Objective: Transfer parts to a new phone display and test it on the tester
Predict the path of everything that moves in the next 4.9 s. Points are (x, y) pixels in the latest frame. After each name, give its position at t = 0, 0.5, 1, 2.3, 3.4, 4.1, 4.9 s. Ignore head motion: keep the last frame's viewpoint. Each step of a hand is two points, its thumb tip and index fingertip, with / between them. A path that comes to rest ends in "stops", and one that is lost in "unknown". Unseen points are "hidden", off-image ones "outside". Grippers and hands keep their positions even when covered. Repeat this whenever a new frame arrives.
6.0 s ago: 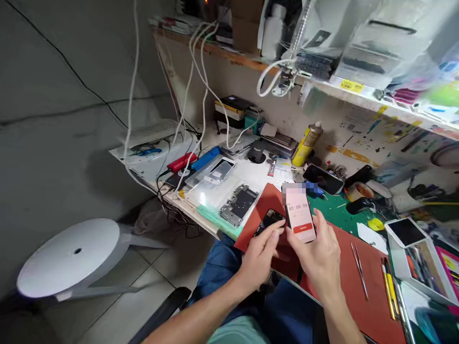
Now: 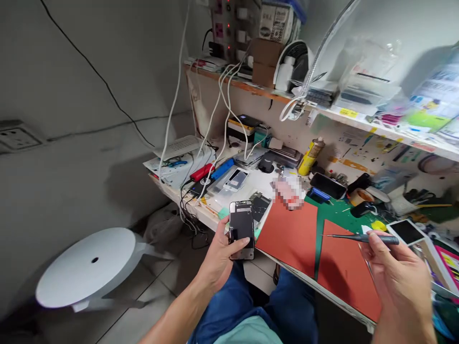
black phone display assembly: (242, 229) (240, 207) (244, 199) (244, 194) (243, 193) (239, 191) (244, 188)
dark precision screwdriver: (367, 238) (285, 216) (285, 208) (295, 209) (287, 209) (282, 208) (286, 202)
left hand: (250, 237)/(235, 216) (252, 217)/(231, 197) (255, 206)/(235, 191) (253, 203)/(240, 190) (255, 201)/(236, 186) (253, 201)/(234, 185) (259, 198)/(241, 183)
right hand: (370, 235)/(371, 234) (288, 212)/(298, 205) (286, 207)/(295, 202) (296, 208)/(306, 205) (284, 211)/(297, 205) (281, 208)/(287, 209) (289, 198)/(292, 200)

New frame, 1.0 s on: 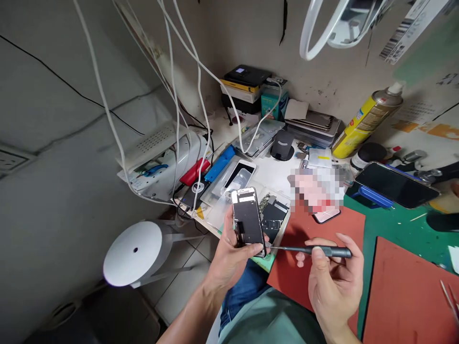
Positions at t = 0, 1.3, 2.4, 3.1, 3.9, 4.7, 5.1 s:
black phone display assembly: (248, 221) (245, 221) (242, 219) (236, 218) (244, 214) (243, 213) (239, 219)
dark precision screwdriver: (316, 250) (337, 264) (321, 264) (311, 252) (317, 240) (313, 237) (313, 235)
left hand: (263, 244)/(237, 202) (258, 245)/(241, 207) (261, 240)/(234, 203) (259, 239)/(229, 205) (268, 234)/(239, 199) (265, 229)/(234, 197) (259, 235)/(232, 204)
right hand: (317, 250)/(336, 238) (340, 267)/(363, 258) (315, 270)/(341, 257) (308, 254)/(319, 251) (325, 236)/(328, 232) (318, 233)/(323, 229) (317, 235)/(324, 231)

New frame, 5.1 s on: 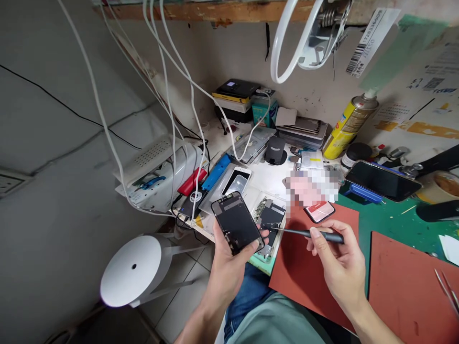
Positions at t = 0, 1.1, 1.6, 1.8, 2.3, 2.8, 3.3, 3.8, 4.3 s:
black phone display assembly: (237, 225) (249, 229) (248, 222) (251, 239) (259, 229) (257, 232) (258, 232) (264, 241) (263, 239)
dark precision screwdriver: (308, 234) (323, 234) (354, 243) (346, 252) (331, 238) (324, 249) (322, 249) (328, 243) (329, 246)
left hand: (258, 238)/(230, 211) (266, 248)/(238, 213) (242, 234)/(221, 207) (243, 217)/(238, 216) (268, 235)/(260, 210) (268, 246)/(256, 211) (270, 251)/(258, 212) (272, 259)/(265, 221) (275, 254)/(262, 214)
right hand: (312, 234)/(318, 229) (318, 234)/(327, 229) (360, 232)/(366, 219) (358, 229)/(355, 224) (337, 235)/(342, 224) (325, 251)/(335, 239) (324, 251)/(334, 239) (333, 245)/(341, 239) (329, 249)/(339, 242)

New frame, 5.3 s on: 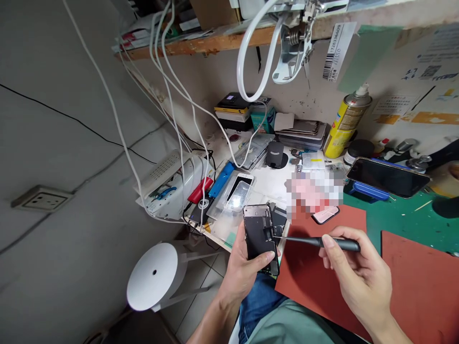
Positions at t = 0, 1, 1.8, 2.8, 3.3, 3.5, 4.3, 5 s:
black phone display assembly: (260, 239) (261, 238) (259, 236) (262, 235) (262, 259) (263, 260) (260, 259) (259, 260)
dark precision screwdriver: (319, 242) (318, 239) (321, 236) (325, 237) (323, 240) (325, 241) (338, 246) (336, 245)
left hand: (275, 252)/(257, 215) (276, 250)/(259, 215) (273, 243)/(255, 216) (271, 239)/(258, 217) (262, 238)/(263, 233) (263, 239)/(265, 233) (262, 251)/(267, 236) (261, 251)/(266, 236)
right hand: (327, 244)/(328, 237) (325, 240)/(329, 232) (321, 237)/(328, 228) (324, 239)/(332, 230) (327, 243)/(336, 233) (330, 244)/(339, 233) (343, 245)/(349, 236) (340, 245)/(347, 236)

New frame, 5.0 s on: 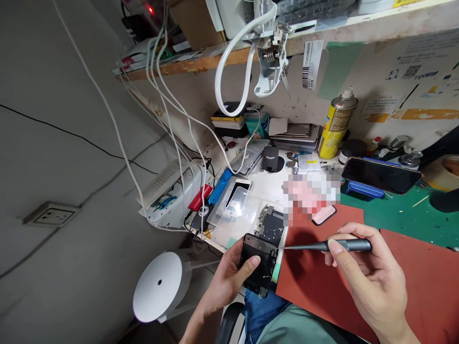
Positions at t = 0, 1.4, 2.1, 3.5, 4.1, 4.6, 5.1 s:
black phone display assembly: (257, 264) (262, 262) (260, 263) (258, 261) (258, 252) (267, 250) (262, 245)
dark precision screwdriver: (328, 246) (325, 246) (323, 245) (322, 243) (306, 241) (313, 240) (332, 235)
left hand: (259, 255)/(264, 239) (258, 263)/(255, 242) (255, 261)/(255, 247) (256, 254)/(258, 246) (254, 240)/(257, 228) (263, 236)/(267, 225) (259, 257)/(263, 247)
right hand: (332, 246)/(339, 236) (327, 241)/(335, 235) (330, 238)/(333, 234) (326, 239)/(332, 233) (306, 241)/(311, 235) (307, 240)/(315, 235) (322, 234)/(335, 226)

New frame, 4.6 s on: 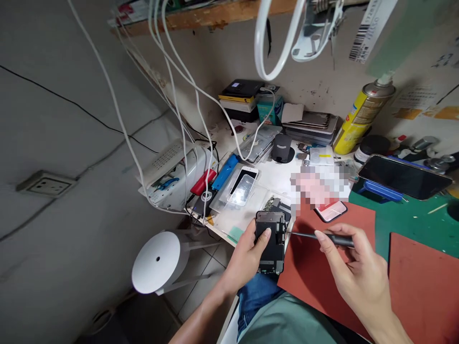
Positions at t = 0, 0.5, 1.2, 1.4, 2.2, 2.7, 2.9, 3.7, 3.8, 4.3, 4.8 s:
black phone display assembly: (270, 242) (267, 238) (248, 221) (249, 222) (244, 222) (240, 223) (238, 223) (240, 223) stops
dark precision screwdriver: (323, 237) (343, 233) (327, 260) (331, 262) (314, 252) (315, 256) (311, 251) (314, 249) (313, 249) (313, 247) (317, 247)
left hand: (268, 228)/(271, 217) (264, 250)/(267, 239) (256, 225)/(241, 198) (259, 227)/(241, 200) (255, 226)/(235, 203) (255, 224)/(232, 202) (255, 224)/(231, 202) (257, 225)/(233, 202) stops
right hand: (317, 237)/(325, 232) (334, 231)/(345, 224) (334, 260)/(343, 251) (329, 264)/(343, 258) (316, 254)/(329, 250) (310, 256)/(325, 254) (308, 261)/(320, 251) (320, 256)/(325, 249) (318, 255)/(326, 247) (317, 253)/(325, 247) (321, 252)/(333, 247)

